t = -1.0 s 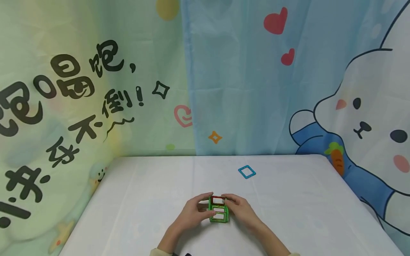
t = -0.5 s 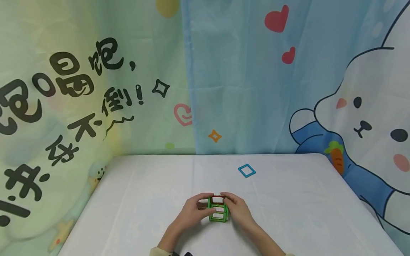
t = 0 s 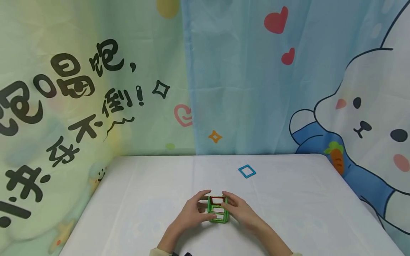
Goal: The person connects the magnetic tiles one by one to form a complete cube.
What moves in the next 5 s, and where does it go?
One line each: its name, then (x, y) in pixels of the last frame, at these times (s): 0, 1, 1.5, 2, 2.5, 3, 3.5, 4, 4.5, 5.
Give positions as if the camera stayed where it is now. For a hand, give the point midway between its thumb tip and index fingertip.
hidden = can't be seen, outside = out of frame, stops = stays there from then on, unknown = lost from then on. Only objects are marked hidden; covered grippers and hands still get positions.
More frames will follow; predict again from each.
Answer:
left hand: (227, 197) (227, 205) stops
right hand: (234, 193) (233, 201) (233, 202) (233, 203) (233, 202) (253, 179) (266, 170) (263, 171) (262, 171) (259, 172)

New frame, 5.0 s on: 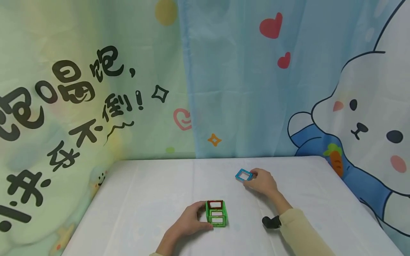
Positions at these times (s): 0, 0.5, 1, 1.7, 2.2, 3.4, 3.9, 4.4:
blue square magnetic tile: (244, 176) (230, 180) (222, 191) (216, 204) (216, 206) stops
left hand: (226, 208) (226, 209) (226, 208) (226, 208) (226, 208) (224, 199) (223, 199) (224, 203)
right hand: (258, 174) (245, 178) (237, 189) (233, 200) (231, 202) (231, 201) (233, 203) (234, 205)

